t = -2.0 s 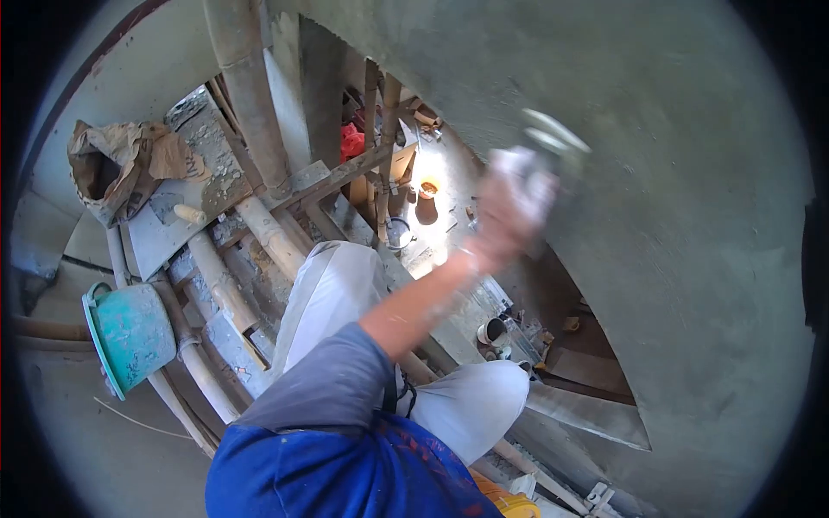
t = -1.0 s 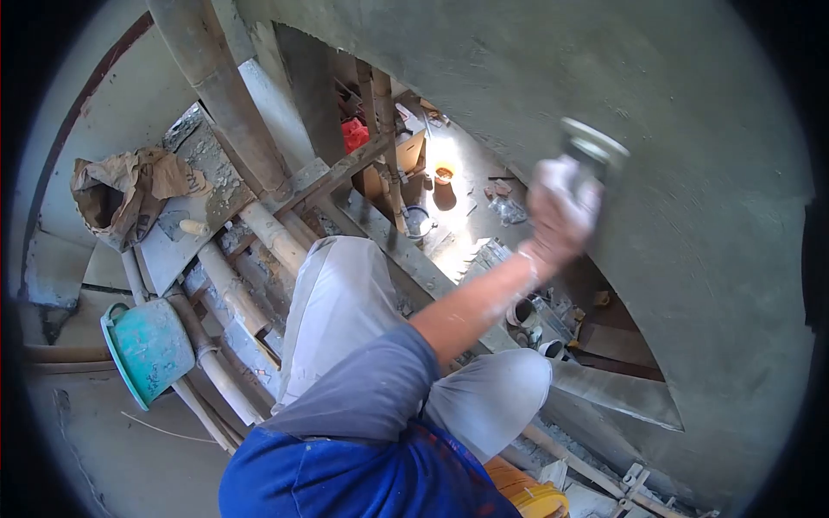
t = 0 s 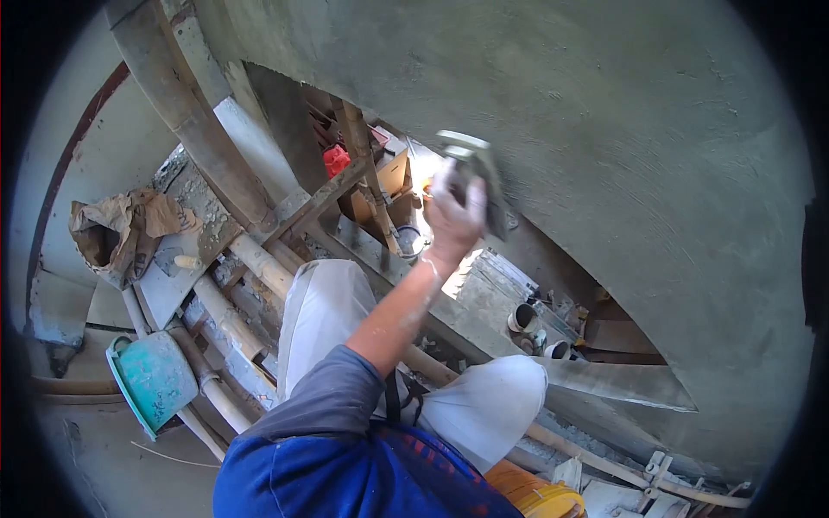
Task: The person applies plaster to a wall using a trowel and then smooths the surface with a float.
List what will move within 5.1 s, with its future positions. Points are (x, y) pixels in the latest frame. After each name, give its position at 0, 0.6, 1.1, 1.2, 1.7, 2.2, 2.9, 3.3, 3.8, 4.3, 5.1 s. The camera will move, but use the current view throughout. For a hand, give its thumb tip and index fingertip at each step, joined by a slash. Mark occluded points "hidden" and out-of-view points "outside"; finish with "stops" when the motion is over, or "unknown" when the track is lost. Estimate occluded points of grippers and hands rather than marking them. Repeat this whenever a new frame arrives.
rectangular plastering trowel: (475, 181) (618, 225) (556, 230) (535, 223) (537, 160) (438, 125) (420, 74) (382, 64) (308, 66) (480, 187) (364, 73)
left hand: (478, 183)/(462, 163) (617, 228)/(604, 148) (522, 193)/(586, 129) (474, 193)/(570, 107) (235, 38)/(238, 11) (192, 70)/(147, 107) (186, 84)/(150, 104) stops
right hand: (573, 507)/(577, 512) (622, 486)/(628, 484) (559, 284)/(523, 255) (555, 273)/(513, 241) (537, 174)/(543, 149) (446, 143)/(445, 138) (436, 107)/(423, 89) (393, 74)/(388, 61) (307, 70)/(307, 64) (474, 198)/(481, 191) (366, 88)/(363, 77)

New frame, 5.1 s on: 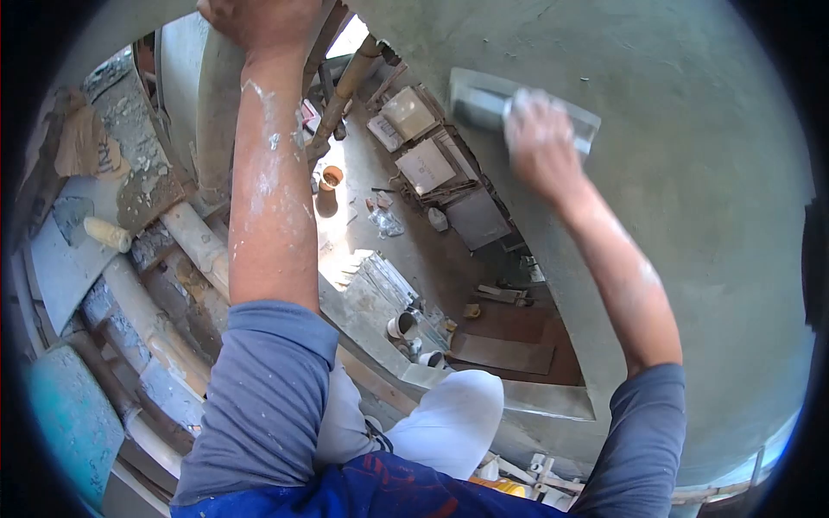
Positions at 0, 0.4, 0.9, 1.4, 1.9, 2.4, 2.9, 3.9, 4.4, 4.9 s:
rectangular plastering trowel: (523, 113) (569, 182) (523, 246) (534, 249) (537, 198) (676, 116) (670, 183) (584, 275) (668, 87) (441, 133)
right hand: (516, 127)/(516, 113) (574, 201)/(569, 180) (523, 267)/(522, 250) (528, 268)/(527, 256) (531, 213)/(533, 200) (654, 93)/(673, 89) (665, 198)/(675, 188) (580, 292)/(591, 277) (668, 88)/(684, 88) (450, 130)/(464, 122)

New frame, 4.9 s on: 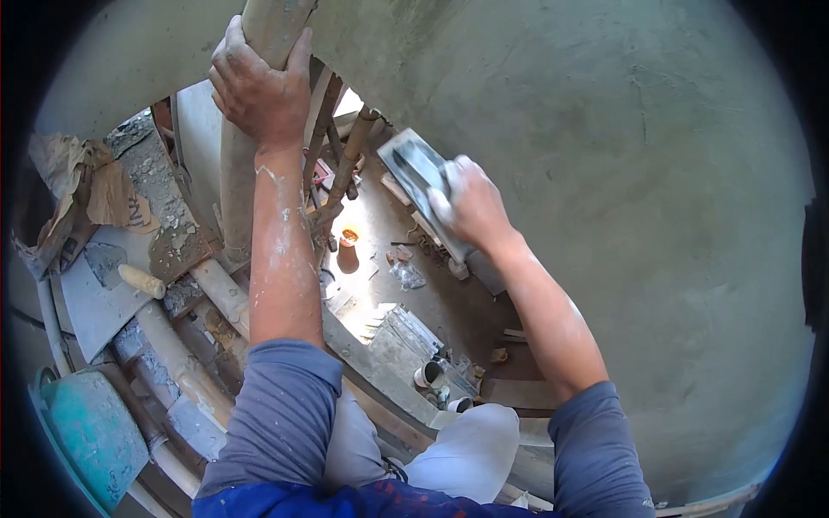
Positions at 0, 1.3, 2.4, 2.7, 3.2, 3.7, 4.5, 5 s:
rectangular plastering trowel: (430, 192) (553, 166) (621, 139) (587, 156) (621, 88) (700, 71) (658, 100) (766, 133)
right hand: (437, 189)/(449, 179) (547, 176)/(553, 172) (628, 155)/(639, 148) (586, 174)/(589, 162) (629, 88)/(636, 86) (704, 56)/(713, 61) (666, 100)/(675, 91) (769, 126)/(777, 129)

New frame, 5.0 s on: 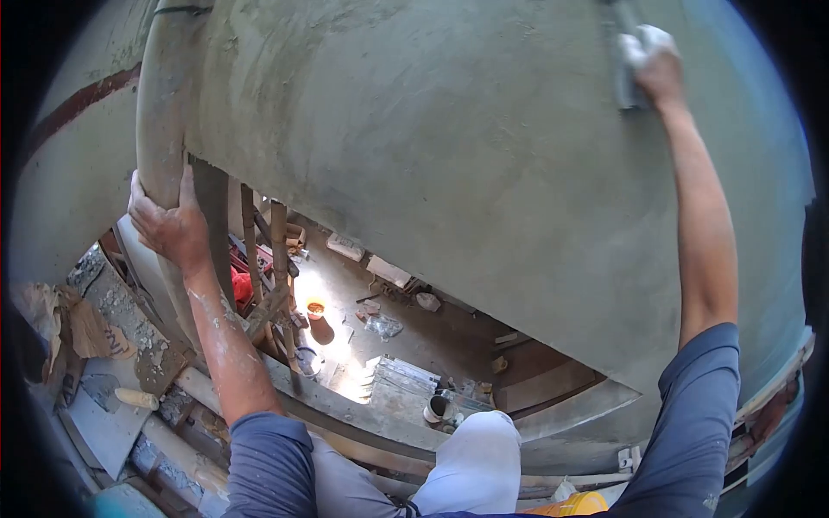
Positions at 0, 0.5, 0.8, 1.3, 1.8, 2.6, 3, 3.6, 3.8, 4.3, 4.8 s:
rectangular plastering trowel: (628, 45) (493, 169) (669, 90) (608, 177) (541, 305) (475, 358) (488, 384) (506, 372) (505, 371) (498, 366) (505, 363)
left hand: (189, 166)/(137, 169) (188, 165)/(136, 171) (191, 165)/(138, 170) (193, 164)/(138, 173) (191, 164)/(139, 174) (368, 168)/(287, 137) (442, 177)/(363, 147) (381, 286)/(404, 274) (359, 283)/(384, 266) (444, 313)/(446, 310) (483, 362)/(491, 338)
right hand: (627, 36)/(640, 32) (498, 185)/(496, 172) (670, 76)/(683, 81) (616, 190)/(622, 175) (544, 317)/(542, 310) (479, 374)/(486, 358) (501, 381)/(484, 374) (527, 367)/(508, 362) (525, 366)/(506, 361) (504, 368)/(491, 360) (501, 365)/(485, 364)

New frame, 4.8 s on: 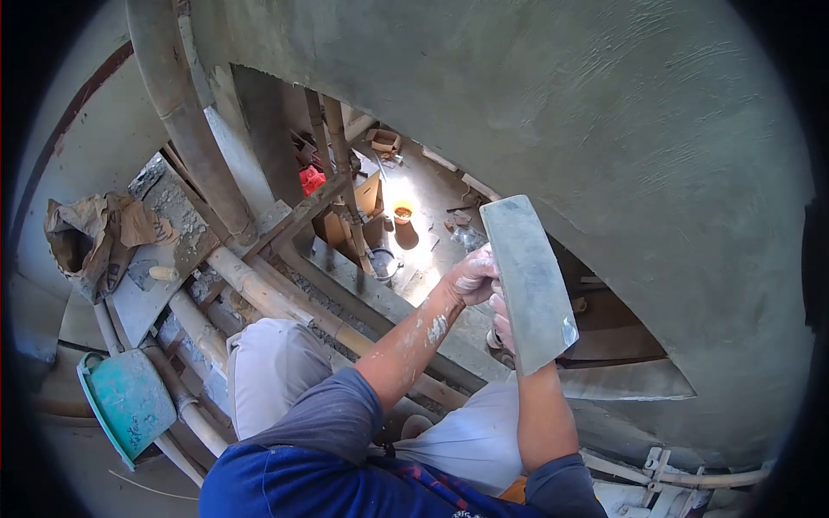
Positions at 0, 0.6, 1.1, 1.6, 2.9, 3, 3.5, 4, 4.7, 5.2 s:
rectangular plastering trowel: (531, 282) (485, 217) (468, 209) (475, 207) (454, 172) (462, 184) (471, 190) (403, 153) (473, 194) (371, 138)
left hand: (495, 271)/(520, 244) (459, 199)/(447, 176) (444, 184)/(439, 164) (447, 171)/(455, 154) (426, 141)/(440, 140) (441, 154)/(441, 147) (433, 156)/(436, 141) (371, 136)/(373, 117) (448, 157)/(456, 152) (352, 129)/(333, 128)
right hand: (524, 284)/(506, 278) (517, 286)/(506, 290) (525, 290)/(517, 294) (522, 282)/(515, 285) (528, 280)/(520, 281) (531, 277)/(523, 278) (523, 273)/(516, 274) stops

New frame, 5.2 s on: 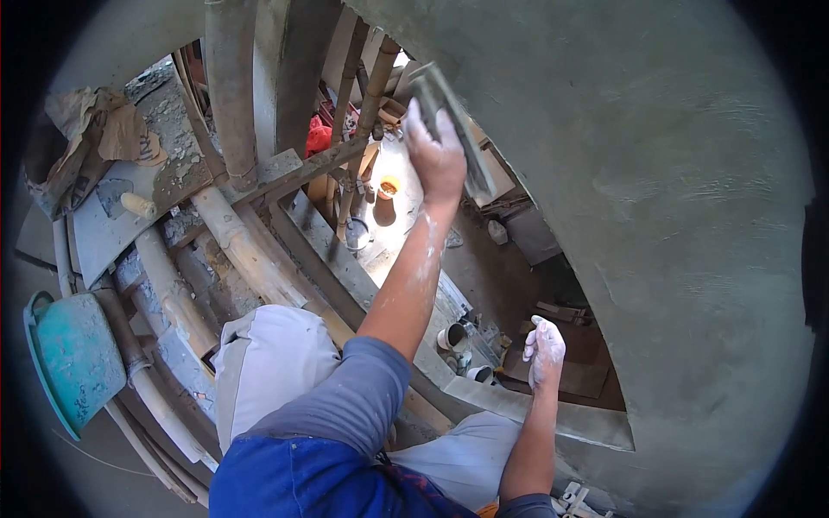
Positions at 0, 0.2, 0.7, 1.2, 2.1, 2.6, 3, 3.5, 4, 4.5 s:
rectangular plastering trowel: (456, 132) (516, 131) (521, 164) (527, 186) (504, 105) (602, 228) (609, 251) (610, 253) (625, 230) (593, 229)
left hand: (441, 113)/(414, 100) (526, 118)/(498, 89) (523, 151)/(496, 125) (527, 177)/(502, 153) (508, 96)/(501, 72) (596, 239)/(588, 210) (610, 256)/(603, 224) (614, 262)/(609, 233) (622, 247)/(624, 218) (593, 237)/(589, 216)
right hand: (542, 323)/(533, 319) (546, 328)/(537, 324) (541, 331)/(536, 325) (539, 333)/(537, 327) (528, 328)/(525, 320) (532, 330)/(531, 325) (529, 330)/(528, 325) (521, 329)/(521, 324) (524, 328)/(523, 324) (527, 337)/(527, 331)

